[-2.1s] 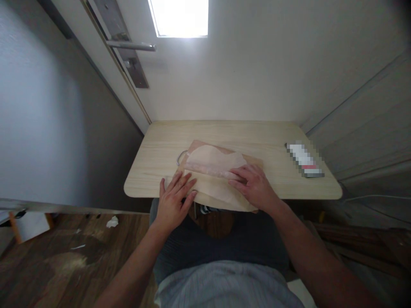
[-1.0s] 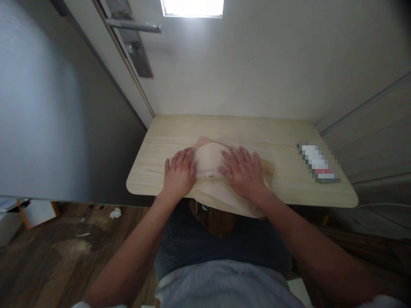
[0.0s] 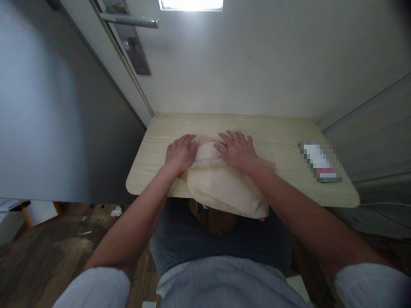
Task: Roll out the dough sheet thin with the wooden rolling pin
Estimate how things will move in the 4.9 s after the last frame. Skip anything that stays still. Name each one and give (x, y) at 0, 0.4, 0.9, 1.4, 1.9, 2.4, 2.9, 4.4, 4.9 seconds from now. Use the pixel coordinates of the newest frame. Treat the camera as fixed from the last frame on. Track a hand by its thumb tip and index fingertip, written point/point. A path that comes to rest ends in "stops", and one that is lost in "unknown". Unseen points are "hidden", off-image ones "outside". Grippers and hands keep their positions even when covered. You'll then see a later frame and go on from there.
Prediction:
wooden rolling pin: (208, 163) (213, 174) (216, 178) (212, 160) (209, 156) (208, 154) (213, 159) (210, 149) (210, 147)
left hand: (195, 143)/(195, 137) (198, 160)/(196, 153) (212, 175)/(206, 161) (208, 156)/(205, 148) (205, 148)/(204, 143) (204, 144)/(202, 145) (210, 153)/(207, 143) (203, 140)/(200, 141) (203, 135)/(200, 139)
right hand: (218, 146)/(221, 135) (224, 165)/(226, 151) (223, 166)/(223, 154) (213, 151)/(215, 141) (211, 143)/(213, 137) (210, 140)/(213, 136) (215, 144)/(215, 140) unknown

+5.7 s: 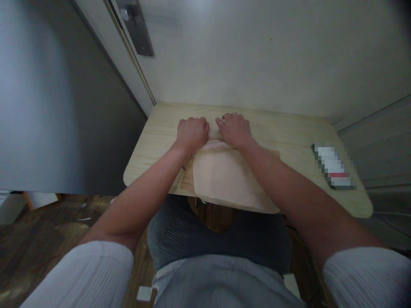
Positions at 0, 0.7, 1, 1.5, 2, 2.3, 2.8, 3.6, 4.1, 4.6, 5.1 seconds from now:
wooden rolling pin: (214, 139) (218, 146) (223, 168) (230, 164) (239, 155) (238, 152) (237, 147) (237, 147) (240, 160) (237, 173) (218, 164)
left hand: (208, 123)/(203, 128) (212, 142)/(209, 134) (218, 158)/(215, 147) (225, 152)/(213, 157) (231, 143)/(232, 131) (232, 135)/(232, 128) (232, 125)/(228, 125) (232, 123)/(226, 126) (234, 156)/(230, 141) (223, 179)/(224, 170) (210, 171)/(206, 153)
right hand: (218, 119)/(223, 121) (226, 138)/(229, 132) (231, 165)/(237, 151) (239, 173)/(241, 166) (252, 151)/(255, 140) (252, 142)/(254, 134) (249, 135)/(252, 129) (249, 134)/(253, 128) (250, 165)/(256, 150) (250, 181)/(252, 171) (222, 163)/(230, 147)

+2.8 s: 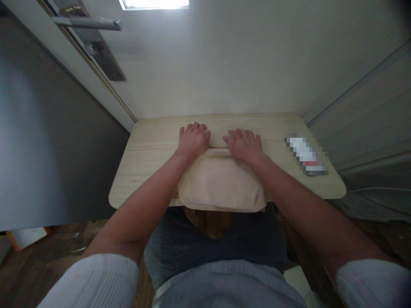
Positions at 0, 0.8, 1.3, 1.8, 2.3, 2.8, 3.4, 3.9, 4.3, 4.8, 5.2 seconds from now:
wooden rolling pin: (218, 151) (219, 151) (220, 164) (218, 176) (200, 171) (194, 160) (190, 153) (187, 152) (188, 151) stops
left hand: (209, 132)/(206, 132) (208, 130)/(205, 133) (213, 161)/(208, 147) (206, 185)/(206, 176) (192, 179)/(187, 162) (185, 157)/(182, 146) (179, 147)/(179, 140) (174, 141)/(177, 140) (178, 141)/(178, 143) (182, 143)/(182, 139) (181, 141)/(184, 139)
right hand: (227, 138)/(230, 133) (226, 138)/(230, 131) (230, 167)/(235, 152) (231, 182)/(233, 172) (204, 169)/(210, 152) (196, 147)/(201, 137) (191, 139)/(195, 133) unknown

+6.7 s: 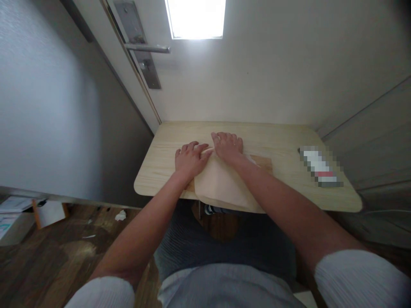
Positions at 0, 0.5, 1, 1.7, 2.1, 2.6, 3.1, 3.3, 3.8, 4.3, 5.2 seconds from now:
wooden rolling pin: (211, 152) (213, 150) (214, 151) (208, 141) (227, 171) (226, 160) (226, 158) (226, 163) (221, 157) (219, 149) (223, 168)
left hand: (211, 152)/(207, 146) (210, 147)/(206, 154) (199, 156)/(199, 151) (194, 135)/(192, 142) (214, 160)/(210, 163) (210, 142)/(211, 139) (211, 138)/(209, 138) (212, 148)/(210, 144) (216, 149)/(212, 141) (213, 137)/(212, 135) (220, 181)/(212, 162)
right hand: (214, 136)/(217, 136) (213, 140)/(218, 136) (227, 154)/(228, 148) (218, 128)/(223, 131) (243, 163)/(246, 164) (240, 143)/(243, 143) (239, 139)/(243, 142) (235, 155)/(238, 151) (225, 145)/(232, 141) (221, 130)/(229, 131) (229, 174)/(234, 158)

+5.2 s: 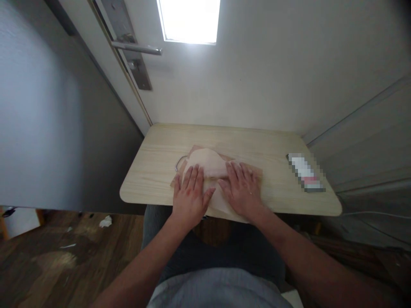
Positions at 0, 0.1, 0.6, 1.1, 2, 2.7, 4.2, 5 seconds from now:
wooden rolling pin: (215, 174) (214, 171) (206, 153) (203, 147) (209, 157) (219, 161) (257, 161) (257, 161)
left hand: (212, 187)/(204, 167) (211, 184)/(203, 165) (201, 146)/(197, 139) (196, 138)/(195, 137) (209, 156)/(200, 143) (203, 148)/(204, 151) (198, 161)/(197, 162) (199, 154)/(199, 153)
right hand: (221, 180)/(227, 164) (220, 176)/(225, 161) (208, 139)/(214, 133) (204, 125)/(213, 127) (214, 147)/(217, 145) (220, 167)/(221, 162) (215, 162)/(214, 165) (214, 157)/(217, 163)

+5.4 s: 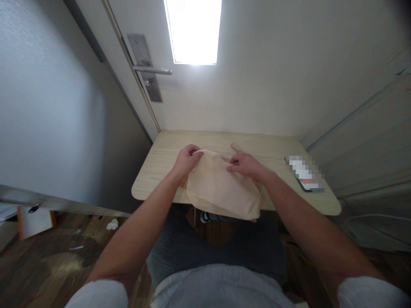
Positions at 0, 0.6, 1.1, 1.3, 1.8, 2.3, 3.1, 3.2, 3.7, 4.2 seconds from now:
thin pale dough sheet: (222, 186) (222, 185) (221, 184) (223, 184) (224, 182) (222, 177) (224, 175) stops
left hand: (202, 153)/(200, 154) (205, 152)/(202, 153) (207, 149)/(205, 145) (204, 148)/(202, 144) (199, 154)/(199, 149) (197, 153)/(198, 149) (199, 148)/(200, 144) (200, 148)/(201, 144) (200, 177)/(205, 159) (200, 168)/(202, 166)
right hand: (228, 169)/(230, 170) (230, 165)/(234, 169) (223, 175)/(224, 171) (203, 213)/(196, 203) (211, 200)/(210, 201) (228, 173)/(228, 176) (236, 159)/(237, 162) (237, 158)/(237, 162) (226, 190)/(226, 173) (227, 183)/(229, 184)

